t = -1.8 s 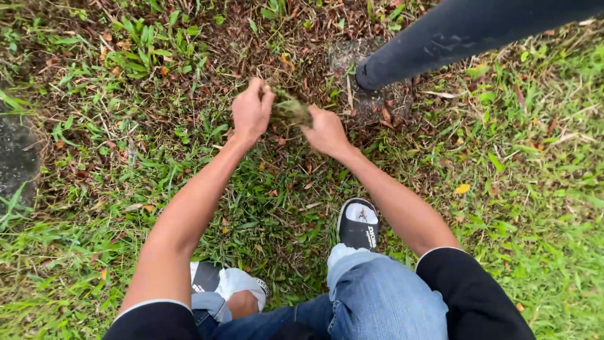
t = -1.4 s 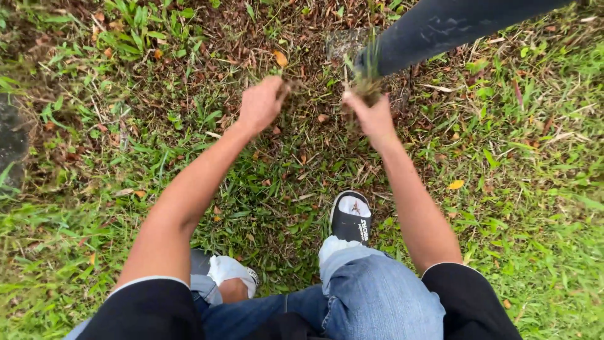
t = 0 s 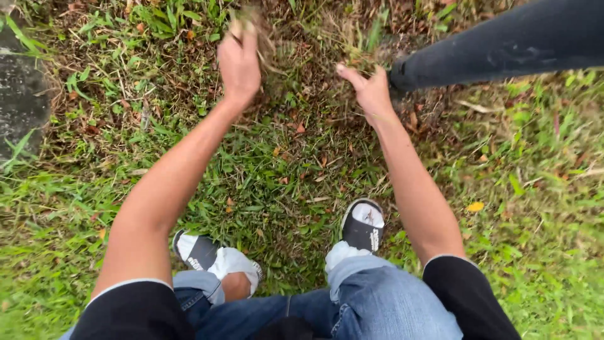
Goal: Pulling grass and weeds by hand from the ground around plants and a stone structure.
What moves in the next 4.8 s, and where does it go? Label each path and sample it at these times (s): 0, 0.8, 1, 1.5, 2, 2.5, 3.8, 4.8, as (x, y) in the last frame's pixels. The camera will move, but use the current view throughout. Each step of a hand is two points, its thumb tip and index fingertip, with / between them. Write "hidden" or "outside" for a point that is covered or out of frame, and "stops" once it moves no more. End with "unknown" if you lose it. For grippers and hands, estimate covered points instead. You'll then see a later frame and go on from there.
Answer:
bunch of pulled grass and weeds: (362, 55) (287, 70) (323, 56) (249, 79) (261, 95) (226, 131) (318, 120) (314, 126)
right hand: (339, 65)/(345, 62) (282, 91)/(284, 81) (301, 62)/(302, 67) (243, 100)/(241, 87) (253, 102)/(250, 99) (236, 150)/(227, 132) (308, 122)/(306, 129) (324, 145)/(324, 133)

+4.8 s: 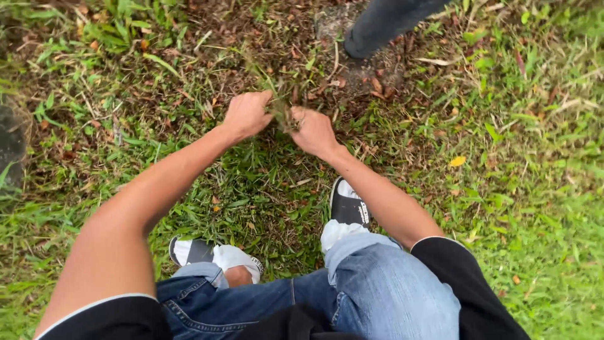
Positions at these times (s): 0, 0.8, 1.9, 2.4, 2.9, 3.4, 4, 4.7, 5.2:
bunch of pulled grass and weeds: (282, 109) (480, 93) (473, 39) (478, 87) (549, 100) outside (540, 5) outside (600, 28)
left hand: (272, 113)/(267, 99) (354, 115)/(349, 99) (410, 91)/(404, 77) (447, 78)/(439, 61) (431, 80)/(422, 70) (466, 34)/(451, 35) (446, 49)/(432, 38) outside/(582, 53) outside/(585, 25)
right hand: (295, 126)/(293, 114) (454, 94)/(454, 99) (457, 54)/(462, 57) (459, 96)/(460, 97) (539, 98)/(529, 107) outside outside outside (586, 49)/(597, 28)

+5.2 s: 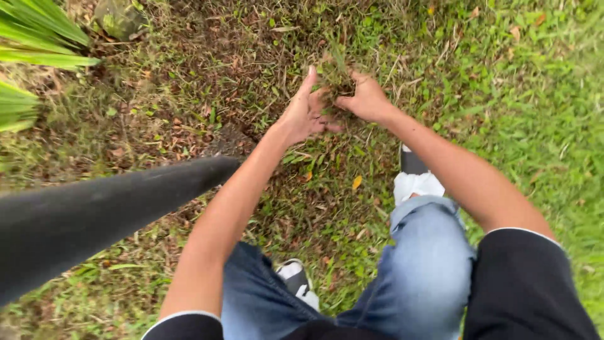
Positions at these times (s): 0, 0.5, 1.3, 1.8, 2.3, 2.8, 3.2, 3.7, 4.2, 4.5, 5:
left hand: (304, 67)/(329, 87) (319, 59)/(309, 55) (327, 60)/(316, 58) (319, 64)/(318, 71) (326, 70)/(326, 70) (355, 69)/(353, 56) (351, 70)/(347, 71) (351, 56)/(352, 60) (364, 55)/(365, 60) (387, 60)/(384, 61) (392, 62)/(389, 55)
right hand: (338, 101)/(340, 80) outside (343, 48)/(345, 52) (386, 34)/(382, 42) (347, 68)/(353, 71) (410, 40)/(406, 47) (360, 71)/(363, 59) (407, 29)/(409, 40) (379, 44)/(384, 55) (394, 32)/(403, 20) (426, 43)/(420, 54)

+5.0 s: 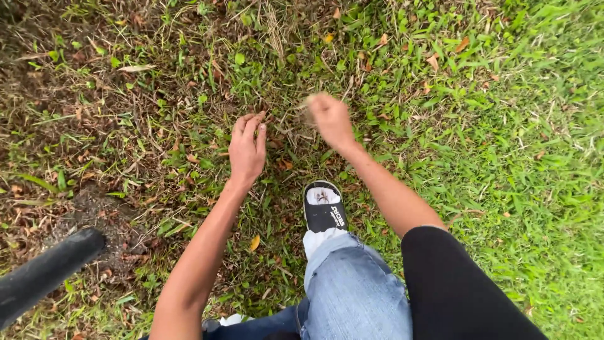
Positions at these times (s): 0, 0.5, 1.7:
left hand: (263, 126)/(262, 114) (274, 127)/(274, 113) (281, 129)/(279, 115)
right hand: (310, 95)/(308, 105) (351, 72)/(354, 78) (291, 80)/(304, 62)

